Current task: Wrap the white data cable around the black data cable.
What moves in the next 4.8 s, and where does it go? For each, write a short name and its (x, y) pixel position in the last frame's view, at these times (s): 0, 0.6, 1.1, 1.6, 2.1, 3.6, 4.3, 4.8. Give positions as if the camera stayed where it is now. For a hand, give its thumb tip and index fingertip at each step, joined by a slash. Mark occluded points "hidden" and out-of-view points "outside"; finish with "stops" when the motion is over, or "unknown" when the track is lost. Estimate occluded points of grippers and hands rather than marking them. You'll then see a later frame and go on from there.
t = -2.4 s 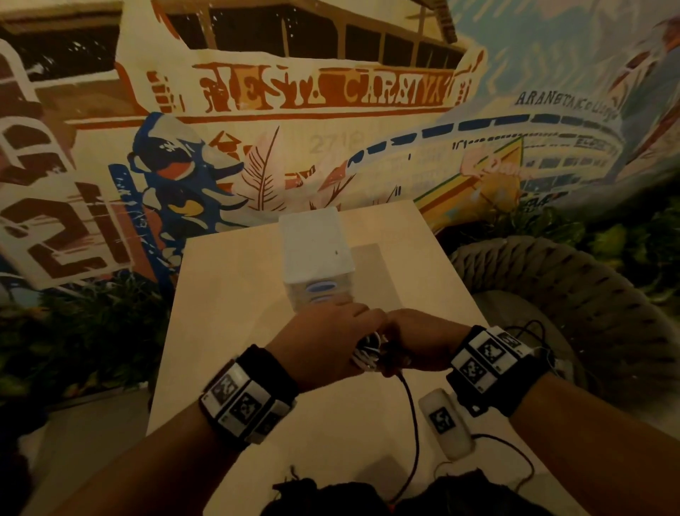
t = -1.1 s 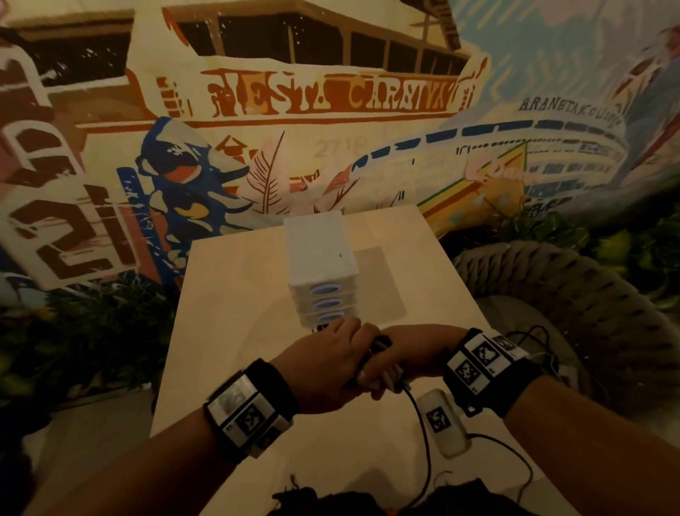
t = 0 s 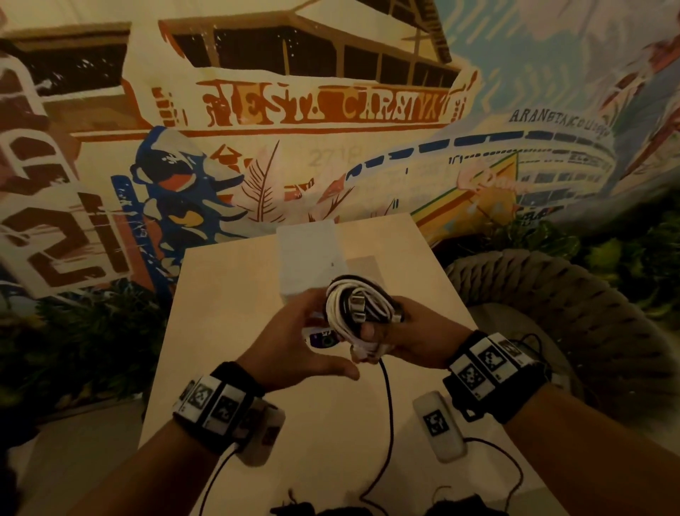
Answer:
coiled bundle of black and white data cables: (361, 314) (344, 326) (316, 300) (340, 338) (354, 347) (354, 353) (340, 322) (309, 299)
left hand: (358, 369)/(350, 284) (375, 351)/(377, 302) (346, 315)/(349, 291) (345, 343)/(344, 324) (341, 357)/(344, 340) (343, 371)/(345, 342) (371, 361)/(376, 292) (344, 320)/(347, 304)
right hand: (348, 328)/(332, 316) (340, 328)/(315, 307) (351, 375)/(339, 377) (364, 298)/(357, 356) (340, 379)/(348, 368) (349, 379)/(360, 376) (328, 360)/(333, 365) (341, 373)/(338, 380)

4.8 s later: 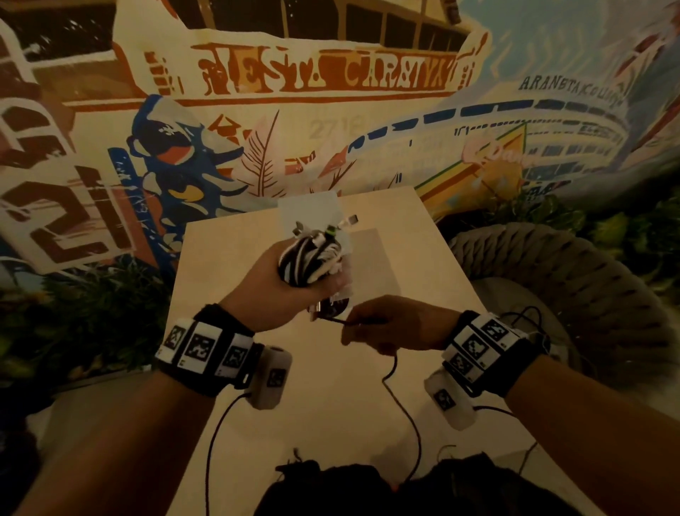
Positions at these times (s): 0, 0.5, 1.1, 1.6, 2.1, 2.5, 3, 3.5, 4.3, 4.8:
coiled bundle of black and white data cables: (312, 261) (355, 331) (353, 337) (355, 340) (365, 297) (351, 284) (325, 265) (356, 322) (348, 337) (349, 328)
left hand: (348, 280)/(350, 264) (344, 335)/(349, 317) (353, 352)/(350, 347) (345, 348)/(354, 320) (360, 334)/(340, 248) (379, 325)/(384, 261) (354, 289)/(359, 270) (350, 328)/(354, 306) (341, 359)/(338, 356) (352, 338)/(345, 316)
right hand: (344, 334)/(341, 341) (367, 280)/(359, 341) (348, 368)/(362, 362) (351, 368)/(353, 363) (370, 330)/(372, 329) (349, 329)/(331, 329) (356, 332)/(350, 350) (358, 269)/(347, 334) (341, 381)/(333, 331) (353, 359)/(361, 351)

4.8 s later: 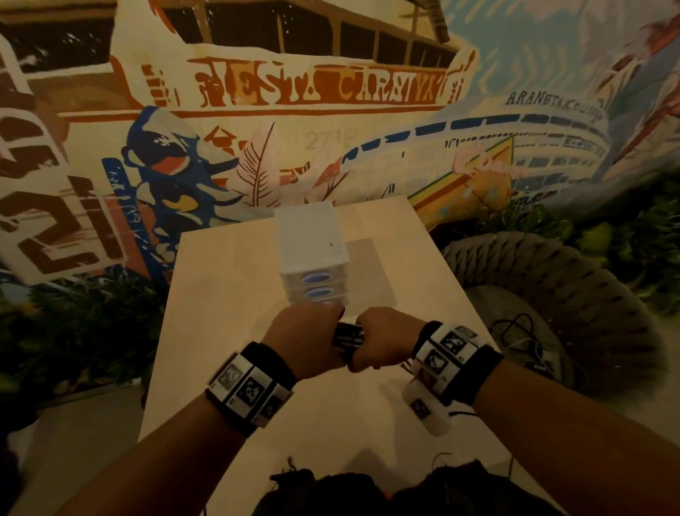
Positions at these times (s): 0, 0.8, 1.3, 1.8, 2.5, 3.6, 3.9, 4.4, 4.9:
coiled bundle of black and white data cables: (347, 337) (336, 301) (330, 302) (351, 344) (354, 312) (354, 329) (337, 320) (325, 319) (300, 324)
left hand: (350, 346)/(343, 325) (373, 324)/(383, 286) (336, 320)/(342, 306) (339, 362)/(330, 357) (351, 344)/(338, 259) (355, 336)/(352, 324) (354, 332)/(357, 304) (338, 358)/(349, 314) (310, 361)/(315, 344)
right hand: (352, 368)/(360, 360) (340, 352)/(321, 333) (360, 323)/(360, 348) (348, 359)/(353, 345) (366, 343)/(374, 346) (361, 335)/(364, 355) (359, 322)/(346, 350) (337, 347)/(345, 334) (305, 349)/(327, 303)

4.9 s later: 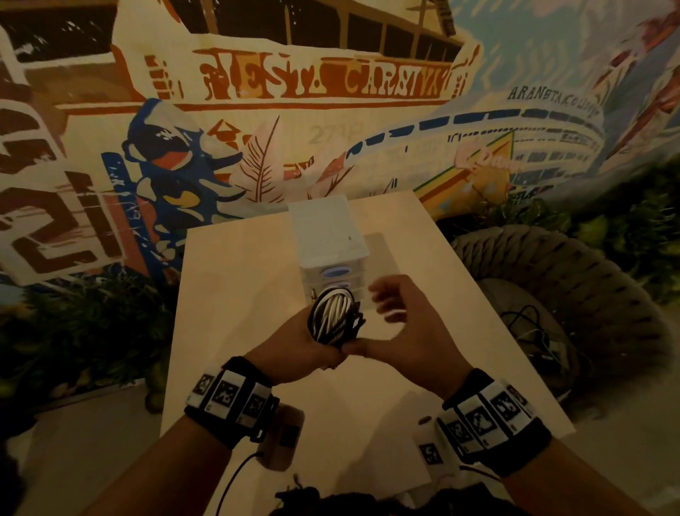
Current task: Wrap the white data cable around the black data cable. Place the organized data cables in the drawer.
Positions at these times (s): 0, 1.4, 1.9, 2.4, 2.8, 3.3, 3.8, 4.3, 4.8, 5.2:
coiled bundle of black and white data cables: (336, 317) (328, 239) (331, 238) (357, 316) (355, 322) (355, 324) (343, 320) (340, 324) (338, 323) (345, 320)
clear plastic drawer with blue handle: hidden (338, 303) (346, 329) (354, 335) (351, 329) (351, 332) (345, 320) stops
left hand: (348, 354)/(352, 337) (327, 244)/(329, 225) (328, 243)/(325, 223) (363, 313)/(357, 298) (347, 319)/(348, 301) (372, 327)/(352, 294) (337, 329)/(340, 306) (345, 343)/(339, 319) (294, 237)/(295, 228) (304, 245)/(296, 234)
right hand: (349, 341)/(368, 294) (346, 296)/(339, 294) (360, 345)/(354, 337) (365, 352)/(355, 345) (361, 354)/(354, 350) (363, 355)/(355, 355) (355, 315)/(348, 297) (338, 345)/(339, 316) (343, 320)/(343, 302) (371, 362)/(361, 367)

